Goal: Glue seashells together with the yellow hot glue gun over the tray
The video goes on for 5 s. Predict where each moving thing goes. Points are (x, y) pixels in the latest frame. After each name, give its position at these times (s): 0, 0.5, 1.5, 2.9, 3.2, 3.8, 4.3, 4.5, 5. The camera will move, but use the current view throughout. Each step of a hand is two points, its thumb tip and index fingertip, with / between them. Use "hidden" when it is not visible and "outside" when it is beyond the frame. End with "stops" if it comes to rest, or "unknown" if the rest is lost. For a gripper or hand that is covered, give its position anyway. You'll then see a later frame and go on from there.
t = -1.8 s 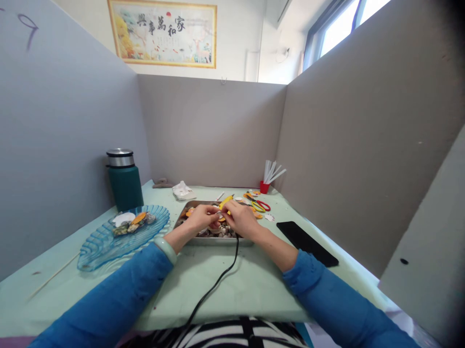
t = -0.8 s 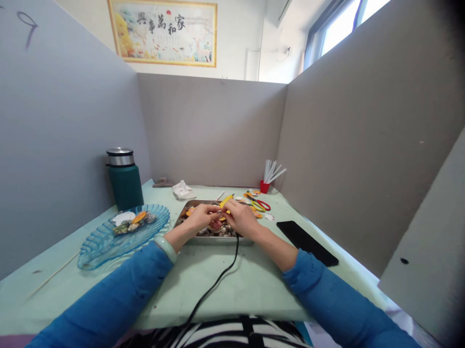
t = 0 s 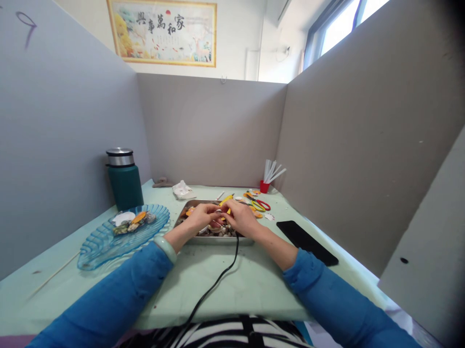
yellow hot glue gun: (226, 201) (226, 201) (227, 205) (240, 196) (236, 200) stops
small white seashells: (219, 210) (221, 210) (218, 210) (206, 202) stops
left hand: (227, 215)/(225, 214) (228, 214)/(227, 213) (222, 209)/(221, 209) (213, 205)/(209, 199) stops
right hand: (224, 214)/(224, 213) (226, 214)/(224, 211) (228, 217)/(232, 209) (233, 207)/(240, 213) (231, 213)/(233, 215) stops

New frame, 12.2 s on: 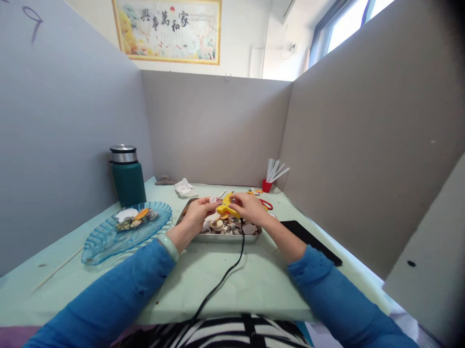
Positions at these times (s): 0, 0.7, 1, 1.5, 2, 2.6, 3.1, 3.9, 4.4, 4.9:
small white seashells: (213, 200) (216, 201) (217, 202) (221, 206) stops
left hand: (222, 205)/(220, 202) (223, 206)/(221, 202) (224, 206)/(222, 202) (227, 212)/(230, 208) (230, 207)/(226, 215) (227, 206)/(228, 205) (229, 208)/(230, 206) (228, 211)/(230, 205) (229, 210)/(232, 208) (227, 208)/(229, 203)
right hand: (230, 205)/(229, 201) (226, 206)/(227, 209) (227, 204)/(227, 206) (228, 206)/(228, 208) stops

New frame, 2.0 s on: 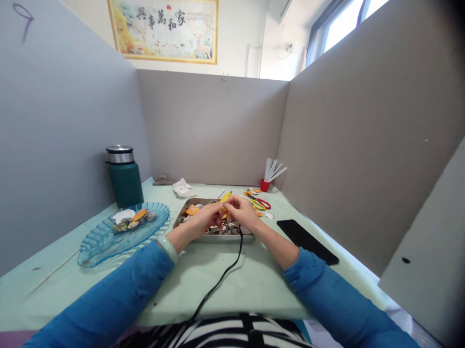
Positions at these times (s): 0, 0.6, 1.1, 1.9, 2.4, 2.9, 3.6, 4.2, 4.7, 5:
left hand: (228, 207)/(224, 215) (225, 206)/(226, 205) (227, 208)/(228, 206) (226, 211)/(228, 205) (227, 210)/(230, 208) (225, 208)/(227, 203) stops

